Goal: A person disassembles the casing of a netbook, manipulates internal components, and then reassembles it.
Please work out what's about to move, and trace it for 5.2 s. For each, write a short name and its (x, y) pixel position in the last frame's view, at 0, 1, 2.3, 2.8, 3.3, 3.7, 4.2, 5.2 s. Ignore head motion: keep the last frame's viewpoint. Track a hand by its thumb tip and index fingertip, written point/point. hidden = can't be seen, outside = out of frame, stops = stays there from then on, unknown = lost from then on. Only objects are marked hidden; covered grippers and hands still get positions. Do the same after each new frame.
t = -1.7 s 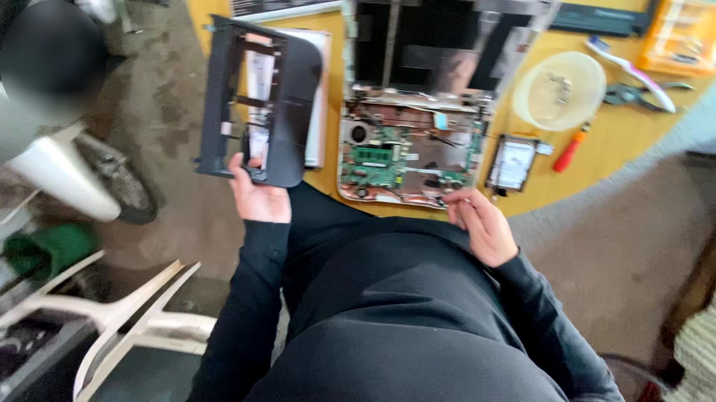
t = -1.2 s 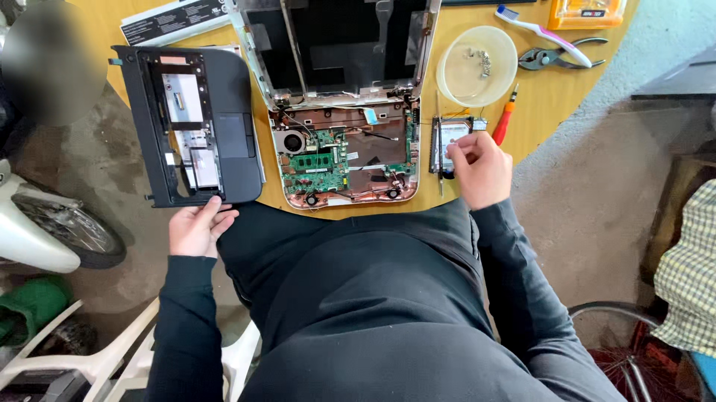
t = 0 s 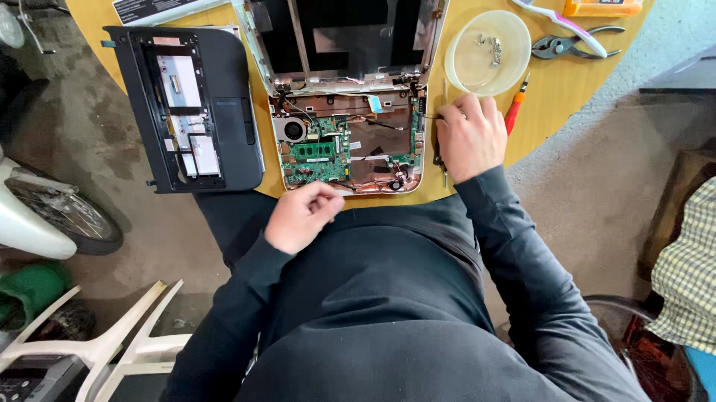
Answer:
left hand: (340, 201)/(341, 196) (398, 170)/(393, 144) (378, 151)/(383, 170) (365, 154)/(366, 140) (363, 152)/(361, 136) (366, 153)/(367, 143) (367, 150)/(375, 143) (379, 157)/(378, 150)
right hand: (443, 122)/(445, 115) (413, 126)/(421, 109) (409, 127)/(413, 117) (410, 125)/(411, 119) (409, 126)/(409, 115) (404, 127)/(405, 127) (396, 152)/(400, 133) (405, 116)/(410, 102)

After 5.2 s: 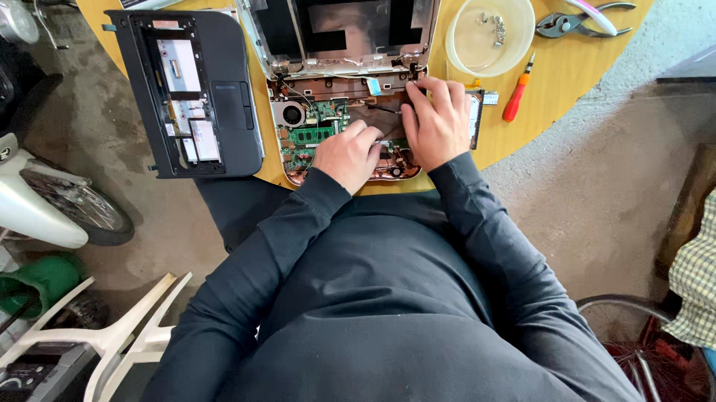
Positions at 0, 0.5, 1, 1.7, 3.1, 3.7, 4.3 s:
left hand: (380, 146)/(378, 139) (393, 109)/(392, 109) (388, 92)/(406, 71) (394, 96)/(408, 70) (397, 75)/(409, 66) (394, 141)/(410, 70) (374, 139)/(410, 68)
right hand: (405, 102)/(410, 88) (404, 100)/(408, 83) (407, 104)/(412, 98) (409, 113)/(412, 100) (406, 118)/(410, 118) (399, 126)/(409, 125) (400, 125)/(414, 126)

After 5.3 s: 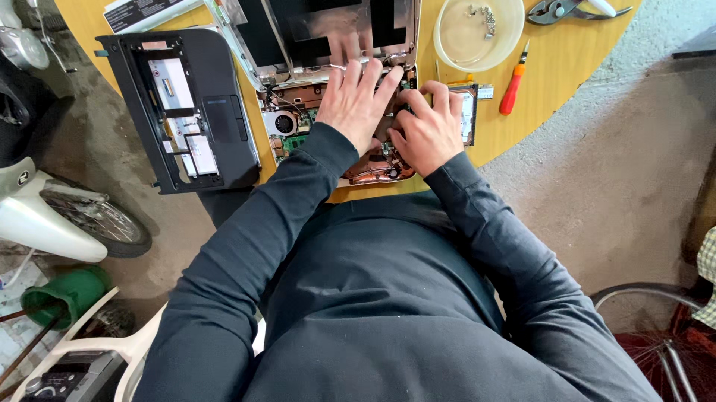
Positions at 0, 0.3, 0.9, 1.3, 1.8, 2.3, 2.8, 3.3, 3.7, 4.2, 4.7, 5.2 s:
black netbook palmrest cover: (183, 109) (183, 109) (183, 109) (183, 109) (183, 109) (183, 109) (183, 109) (183, 109) (183, 109) (183, 109) (183, 109) (207, 111)
left hand: (371, 139)/(396, 68) (372, 136)/(396, 69) (382, 107)/(393, 73) (372, 167)/(365, 159) (379, 161)/(381, 164) (372, 158)/(371, 164) (300, 187)/(292, 195) (287, 188)/(279, 201) (288, 190)/(282, 199) (292, 190)/(286, 198) (262, 188)/(263, 200) (206, 187)/(210, 189)
right hand: (392, 127)/(406, 126) (393, 128)/(407, 127) (394, 130)/(398, 130) (409, 136)/(404, 135) (391, 145)/(386, 148) (396, 146)/(390, 139) (396, 162)/(390, 161) (402, 133)/(404, 112) (391, 109)/(390, 79) (398, 97)/(398, 80) (417, 110)/(418, 118) (378, 146)/(395, 156)

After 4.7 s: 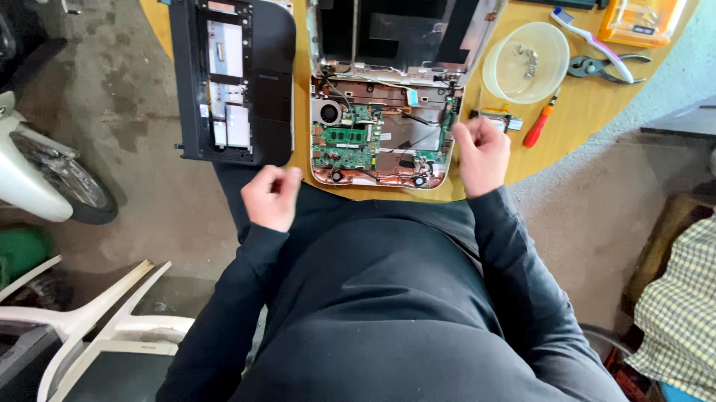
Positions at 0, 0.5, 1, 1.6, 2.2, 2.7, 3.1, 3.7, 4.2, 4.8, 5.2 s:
black netbook palmrest cover: (234, 79) (245, 84) (229, 90) (244, 117) (260, 227) (274, 222) (274, 223) (272, 217) (296, 166) (383, 138) (382, 146)
left hand: (295, 169)/(292, 182) (229, 159)/(229, 162) (204, 159)/(203, 152) (170, 185)/(176, 176) (196, 186)/(211, 192) (213, 177)/(229, 184) (214, 177)/(228, 183) (211, 175)/(227, 178) (201, 147)/(223, 147) (306, 126)/(298, 109) (308, 140)/(302, 121)
right hand: (458, 125)/(458, 132) (416, 151)/(430, 163) (408, 161)/(424, 171) (419, 158)/(413, 132) (359, 154)/(349, 152) (358, 151)/(362, 152) (382, 132)/(384, 135) (388, 153)/(385, 153) (387, 184)/(379, 160) (453, 162)/(468, 136) (450, 163)/(459, 143)

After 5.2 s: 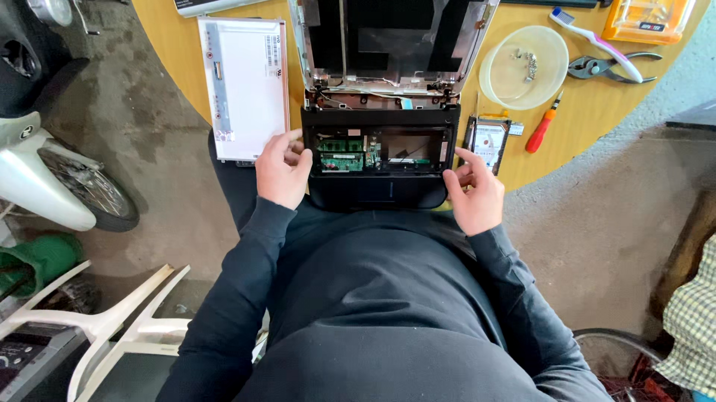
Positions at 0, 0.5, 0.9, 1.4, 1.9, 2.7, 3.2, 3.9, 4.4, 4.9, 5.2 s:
black netbook palmrest cover: (379, 155) (379, 147) (380, 147) (381, 146) (380, 146) (380, 142) stops
left hand: (306, 151)/(300, 133) (306, 140)/(303, 120) (306, 137)/(304, 118) (307, 135)/(302, 111) (307, 132)/(304, 108) (307, 125)/(304, 97) (307, 124)/(304, 96) (347, 196)/(338, 155) (347, 190)/(317, 135) (322, 125)/(304, 98) (310, 90)/(300, 72)
right hand: (449, 171)/(458, 150) (454, 162)/(459, 141) (453, 162)/(458, 141) (454, 160)/(459, 140) (454, 160)/(457, 143) (453, 156)/(456, 127) stops

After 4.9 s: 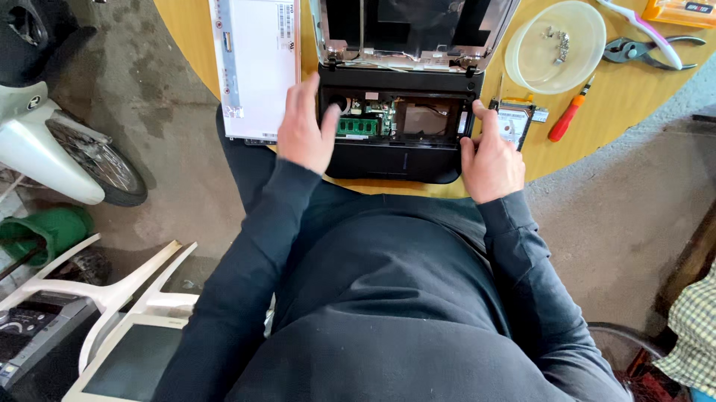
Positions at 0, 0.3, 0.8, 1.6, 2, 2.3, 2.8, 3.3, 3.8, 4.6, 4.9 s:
left hand: (334, 105)/(316, 74) (323, 67)/(313, 46) (322, 69)/(313, 42) (328, 68)/(325, 59) (336, 63)/(332, 57) (332, 66)/(331, 57) (327, 70)/(318, 54) (329, 70)/(325, 57) (329, 68)/(319, 60) (328, 68)/(334, 58) (328, 66)/(303, 26)

